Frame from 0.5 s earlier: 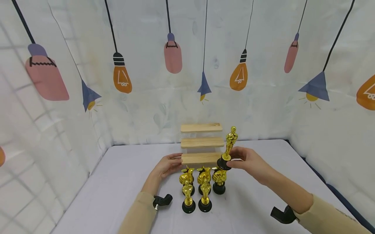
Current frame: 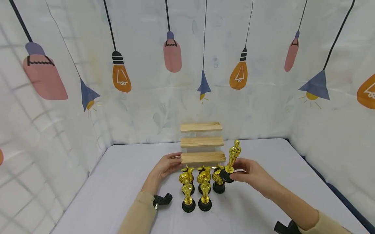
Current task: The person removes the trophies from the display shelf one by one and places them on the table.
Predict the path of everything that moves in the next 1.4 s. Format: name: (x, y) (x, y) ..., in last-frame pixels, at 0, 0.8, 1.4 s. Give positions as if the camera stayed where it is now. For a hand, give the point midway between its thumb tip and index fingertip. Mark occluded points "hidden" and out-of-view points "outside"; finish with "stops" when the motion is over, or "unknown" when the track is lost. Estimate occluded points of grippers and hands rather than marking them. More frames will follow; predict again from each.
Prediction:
gold statuette trophy with black base: (231, 161) (230, 181) (224, 191)
right hand: (224, 174) (222, 192) (219, 202)

